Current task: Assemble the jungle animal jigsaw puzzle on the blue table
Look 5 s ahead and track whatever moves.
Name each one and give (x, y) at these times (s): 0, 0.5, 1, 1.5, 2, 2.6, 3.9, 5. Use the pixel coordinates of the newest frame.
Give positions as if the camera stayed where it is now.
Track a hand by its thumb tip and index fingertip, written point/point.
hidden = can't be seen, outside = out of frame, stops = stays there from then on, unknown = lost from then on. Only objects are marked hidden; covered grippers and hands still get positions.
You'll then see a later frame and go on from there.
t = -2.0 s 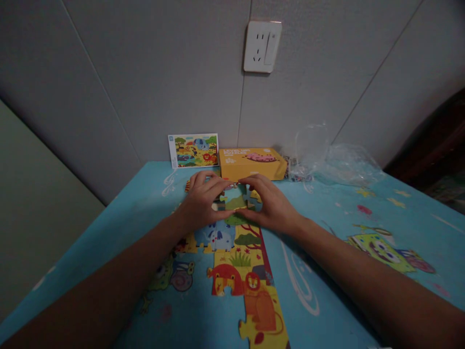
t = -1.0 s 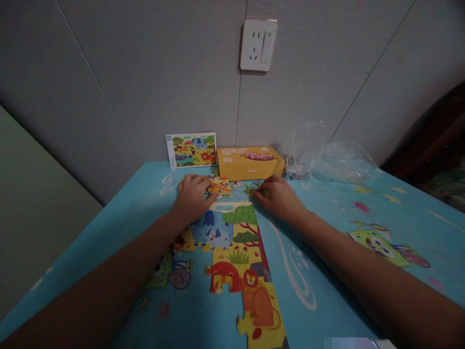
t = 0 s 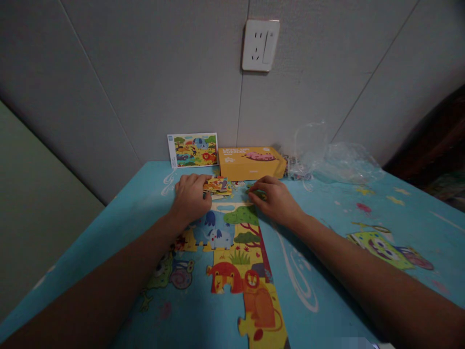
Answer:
orange and cream puzzle piece: (219, 185) (215, 188) (214, 189) (217, 190) (217, 188) (217, 187) (235, 194) (257, 189)
left hand: (207, 192)/(211, 180) (214, 193)/(208, 185) (210, 193)/(207, 187) (212, 197)/(207, 181) (212, 197)/(213, 179) (214, 193)/(218, 173) (233, 203)/(236, 179) (220, 195)/(218, 185)
right hand: (251, 194)/(248, 194) (251, 195)/(248, 195) (251, 195)/(249, 195) (251, 195)/(248, 194) (247, 198)/(244, 189) (245, 197)/(243, 191) (244, 193)/(252, 205) (268, 186)/(270, 192)

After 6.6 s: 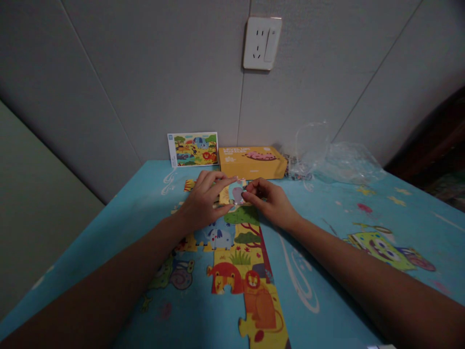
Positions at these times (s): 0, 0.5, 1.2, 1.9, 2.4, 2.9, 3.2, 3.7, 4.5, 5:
yellow and blue puzzle piece with grey animal: (233, 193) (237, 192) (252, 194) (261, 192) (261, 192) hidden hidden hidden hidden hidden
yellow, purple and orange puzzle piece: hidden hidden (231, 191) (231, 190) (235, 192) (248, 187) (258, 189) (256, 191) hidden hidden
left hand: (232, 202)/(238, 179) (232, 202)/(235, 178) (228, 199)/(230, 177) (227, 199)/(231, 178) (230, 202)/(233, 180) (232, 204)/(233, 180) (220, 195)/(220, 176) (220, 196)/(223, 178) (218, 198)/(227, 181) (219, 190)/(232, 179)
right hand: (243, 194)/(247, 195) (248, 191)/(250, 191) (241, 203)/(244, 187) (273, 181)/(272, 178) (270, 182)/(270, 177) (258, 182)/(257, 181) (266, 182)/(266, 183) (264, 186)/(262, 186) (251, 193)/(250, 194) (245, 197)/(242, 182)

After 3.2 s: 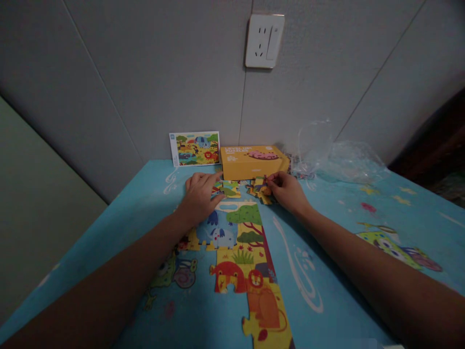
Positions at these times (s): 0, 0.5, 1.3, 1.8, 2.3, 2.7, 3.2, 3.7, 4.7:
green and yellow puzzle piece: (230, 189) (231, 190) (233, 195) (236, 191) (254, 182) (258, 189) hidden hidden hidden
green puzzle piece with red and orange marking: hidden hidden hidden hidden (218, 191) (218, 189) (244, 193) (256, 189) hidden
yellow and blue patterned puzzle piece: hidden hidden hidden hidden hidden hidden hidden (216, 192) (257, 186)
left hand: (222, 195)/(222, 175) (222, 195)/(225, 178) (220, 197)/(229, 180) (222, 190)/(235, 178) (220, 189)/(221, 171) (218, 192)/(212, 172) (233, 203)/(234, 174) (220, 197)/(217, 172) (222, 198)/(219, 176)
right hand: (269, 181)/(268, 183) (266, 185)/(264, 185) (253, 192)/(252, 194) (248, 196)/(244, 181) (264, 179)/(261, 182) (267, 182)/(267, 181) (252, 186)/(254, 194) (264, 183)/(269, 180) (266, 182)/(270, 176)

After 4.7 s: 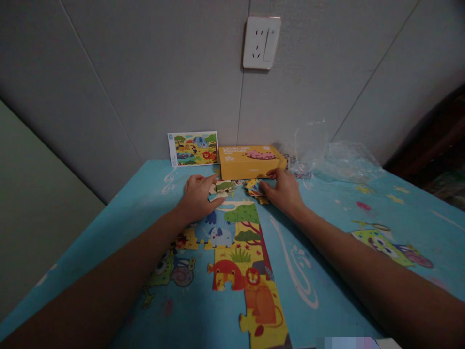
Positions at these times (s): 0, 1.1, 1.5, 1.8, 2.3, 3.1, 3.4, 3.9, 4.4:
red and yellow lion-body puzzle piece: hidden hidden hidden hidden (212, 185) (214, 183) (234, 196) (239, 206) (241, 195)
dark green treetop puzzle piece: (225, 186) (243, 187) (254, 187) (255, 188) hidden hidden hidden hidden hidden
cream and teal puzzle piece: hidden hidden (221, 189) (219, 188) (247, 183) (254, 186) stops
left hand: (220, 198)/(217, 176) (227, 199)/(227, 171) (220, 198)/(214, 174) (218, 194)/(220, 171) (213, 184)/(214, 167) (209, 180)/(216, 170) (227, 191)/(237, 187) (230, 203)/(236, 194) (231, 202)/(224, 204)
right hand: (263, 182)/(267, 175) (251, 187)/(247, 176) (262, 183)/(261, 177) (251, 188)/(248, 182) (254, 182)/(256, 189) (247, 189)/(245, 185) (235, 204)/(238, 203) (245, 191)/(248, 194) (248, 192)/(252, 195)

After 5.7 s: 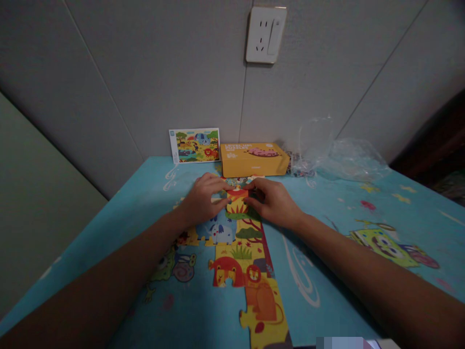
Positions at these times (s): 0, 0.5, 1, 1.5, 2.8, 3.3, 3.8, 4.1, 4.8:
red and yellow lion-body puzzle piece: (237, 202) (234, 239) (227, 284) (228, 305) (235, 294) (235, 300) (234, 301) (233, 300) (230, 302)
partly assembled jungle puzzle: (240, 246) (240, 246) (240, 246) (240, 246) (238, 235) stops
left hand: (228, 198)/(232, 191) (232, 217)/(222, 221) (227, 261)/(221, 260) (224, 232)/(237, 228) (227, 261)/(242, 238) (227, 282)/(252, 225) (228, 281)/(254, 224) (227, 281)/(253, 225) (224, 284)/(253, 223)
right hand: (247, 199)/(244, 194) (235, 217)/(243, 222) (233, 266)/(240, 266) (232, 273)/(242, 271) (237, 268)/(244, 270) (240, 268)/(245, 270) (244, 279)/(238, 271) (243, 281)/(239, 271) (239, 283)/(238, 269)

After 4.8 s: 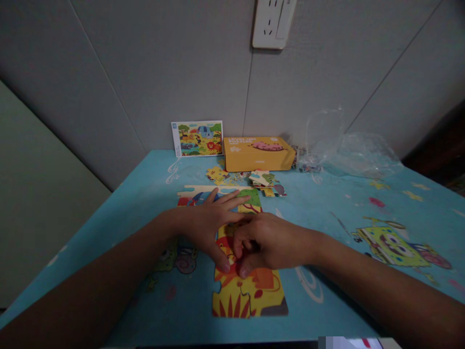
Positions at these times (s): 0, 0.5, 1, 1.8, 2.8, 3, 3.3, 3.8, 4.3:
left hand: (226, 277)/(256, 218) (227, 277)/(257, 218) (224, 282)/(255, 221) (230, 282)/(253, 227) (236, 254)/(254, 223) (235, 229)/(254, 218) (238, 220)/(249, 205) (230, 200)/(233, 191) (216, 186)/(213, 185)
right hand: (241, 277)/(240, 263) (238, 277)/(242, 261) (241, 278)/(244, 260) (240, 279)/(245, 261) (256, 267)/(246, 282) (254, 258)/(243, 271) (251, 261)/(234, 272) (248, 261)/(234, 259) (253, 265)/(233, 271)

